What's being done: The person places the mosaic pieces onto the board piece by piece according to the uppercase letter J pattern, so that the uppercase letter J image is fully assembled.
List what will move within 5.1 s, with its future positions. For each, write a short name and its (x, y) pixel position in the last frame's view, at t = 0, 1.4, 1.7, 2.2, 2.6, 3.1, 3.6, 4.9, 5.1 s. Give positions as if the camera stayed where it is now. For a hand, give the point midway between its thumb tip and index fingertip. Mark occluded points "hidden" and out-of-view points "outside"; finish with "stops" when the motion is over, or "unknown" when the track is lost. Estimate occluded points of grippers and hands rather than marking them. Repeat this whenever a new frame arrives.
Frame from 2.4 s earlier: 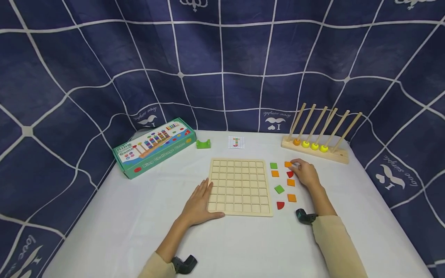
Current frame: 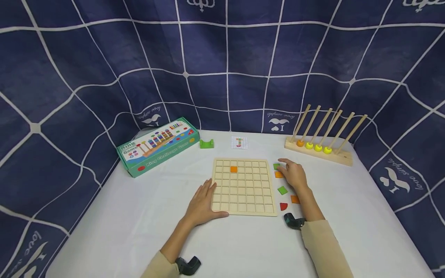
green square tile: (276, 166) (255, 169) (244, 169) stops
orange square tile: (278, 175) (278, 175) (278, 175) (278, 175) (278, 175) (278, 174) (278, 174) (251, 169) (250, 169)
right hand: (277, 165) (255, 171) (245, 170) (241, 170) (242, 170) (263, 171) (279, 175) (250, 170) (249, 170)

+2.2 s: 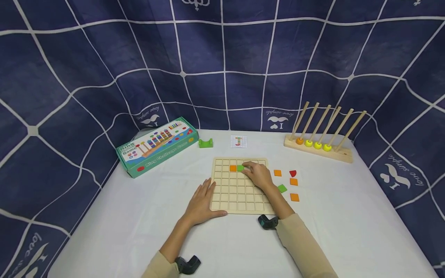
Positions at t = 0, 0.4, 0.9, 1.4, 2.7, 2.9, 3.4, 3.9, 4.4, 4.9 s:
orange square tile: (277, 172) (277, 172) (277, 173) (277, 173) (249, 168) stops
right hand: (240, 169) (241, 169) (262, 170) (278, 173) (248, 169) (248, 169) (248, 169) (268, 175) (296, 183) (297, 184)

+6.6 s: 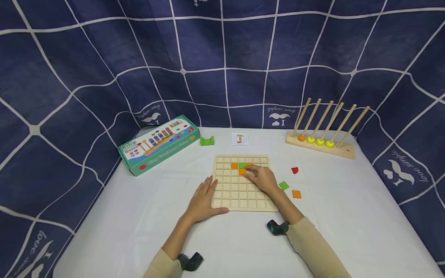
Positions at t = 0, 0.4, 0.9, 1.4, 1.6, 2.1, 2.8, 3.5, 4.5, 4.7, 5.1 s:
green square tile: (284, 185) (284, 185) (284, 185) (284, 185) (284, 186) (285, 185) (250, 180) (243, 179) stops
right hand: (242, 173) (243, 173) (265, 180) (283, 187) (283, 188) (286, 187) (250, 182) (242, 180) (276, 187) (289, 190) (298, 196)

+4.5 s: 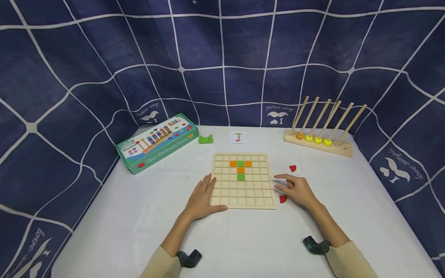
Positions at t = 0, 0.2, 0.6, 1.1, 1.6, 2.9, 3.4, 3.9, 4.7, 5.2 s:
orange square tile: hidden hidden (295, 191) (287, 189) (256, 185) (240, 183) stops
red quarter-circle tile: (293, 168) (293, 168) (293, 168) (293, 168) (293, 168) (293, 168) (293, 168) (292, 167) (294, 173) (268, 182)
right hand: (274, 184) (287, 187) (296, 194) (288, 192) (256, 188) (239, 186) (248, 180) (290, 169) (293, 175) (264, 185)

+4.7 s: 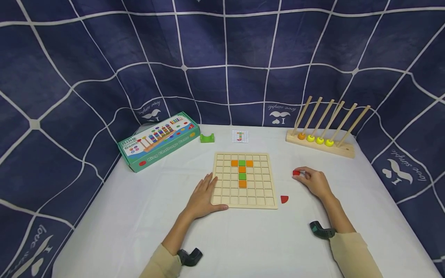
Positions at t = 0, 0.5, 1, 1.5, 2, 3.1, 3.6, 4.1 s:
red quarter-circle tile: (296, 173) (269, 182) (245, 190) stops
red quarter-circle tile: (284, 199) (284, 199) (284, 199) (284, 199) hidden (292, 184) (289, 181) (288, 181)
right hand: (294, 175) (266, 185) (241, 194) (238, 194) (251, 195) (291, 187) (288, 184) (284, 183)

